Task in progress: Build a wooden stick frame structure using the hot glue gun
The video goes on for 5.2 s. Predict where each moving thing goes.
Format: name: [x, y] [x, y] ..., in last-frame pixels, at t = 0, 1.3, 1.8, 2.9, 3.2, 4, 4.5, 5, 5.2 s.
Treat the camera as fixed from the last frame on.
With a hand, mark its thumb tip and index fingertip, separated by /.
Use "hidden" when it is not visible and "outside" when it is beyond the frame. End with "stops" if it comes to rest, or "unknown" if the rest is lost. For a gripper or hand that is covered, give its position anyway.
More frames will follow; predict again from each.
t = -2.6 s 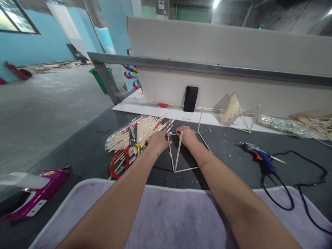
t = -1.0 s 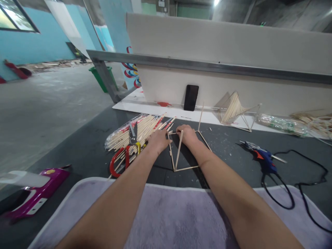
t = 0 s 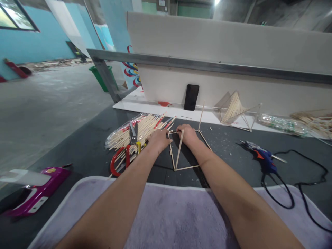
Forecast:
right hand: [180, 132]/[178, 133] [179, 132]/[178, 133] [179, 132]/[178, 133] [201, 129]/[201, 126] [198, 132]/[198, 131] [199, 133]/[197, 132] [234, 88]/[230, 80] [220, 142]/[215, 135] [218, 152]/[215, 145]

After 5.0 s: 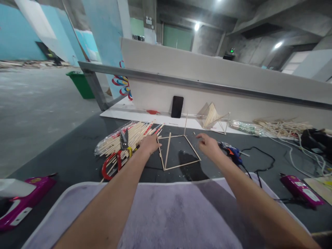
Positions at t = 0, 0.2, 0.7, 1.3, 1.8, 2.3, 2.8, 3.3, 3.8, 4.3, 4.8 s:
right hand: [200, 143]/[196, 138] [199, 152]/[198, 147] [196, 159]/[194, 152] stops

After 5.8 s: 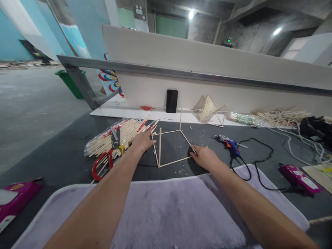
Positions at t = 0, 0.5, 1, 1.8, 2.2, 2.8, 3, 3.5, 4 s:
right hand: [192, 154]/[191, 148] [192, 154]/[190, 147] [195, 151]/[190, 148] [199, 154]/[197, 151] [199, 154]/[196, 151] [198, 156]/[197, 154] stops

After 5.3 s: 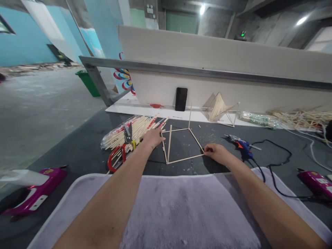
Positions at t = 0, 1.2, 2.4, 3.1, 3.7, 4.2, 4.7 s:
left hand: [165, 138]/[162, 133] [165, 138]/[162, 133] [164, 137]/[162, 133] [161, 149]/[162, 147] [161, 152]/[162, 150] [158, 136]/[160, 135] [159, 133]/[162, 134]

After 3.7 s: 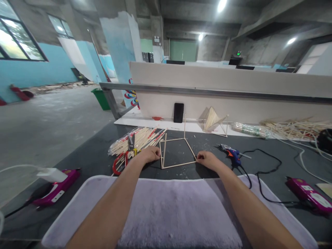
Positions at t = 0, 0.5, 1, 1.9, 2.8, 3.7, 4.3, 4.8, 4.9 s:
left hand: [158, 159]/[159, 157] [157, 145]/[159, 144] [158, 142]/[160, 143] [158, 143]/[160, 143] [157, 143]/[160, 143] [158, 155]/[159, 154] [158, 158]/[160, 157] [159, 161]/[159, 160] [152, 162]/[154, 162]
right hand: [198, 161]/[198, 161] [197, 161]/[198, 161] [198, 162]/[197, 161] [197, 152]/[196, 152] [185, 139]/[185, 139] [190, 154]/[187, 152] [186, 163]/[184, 165] stops

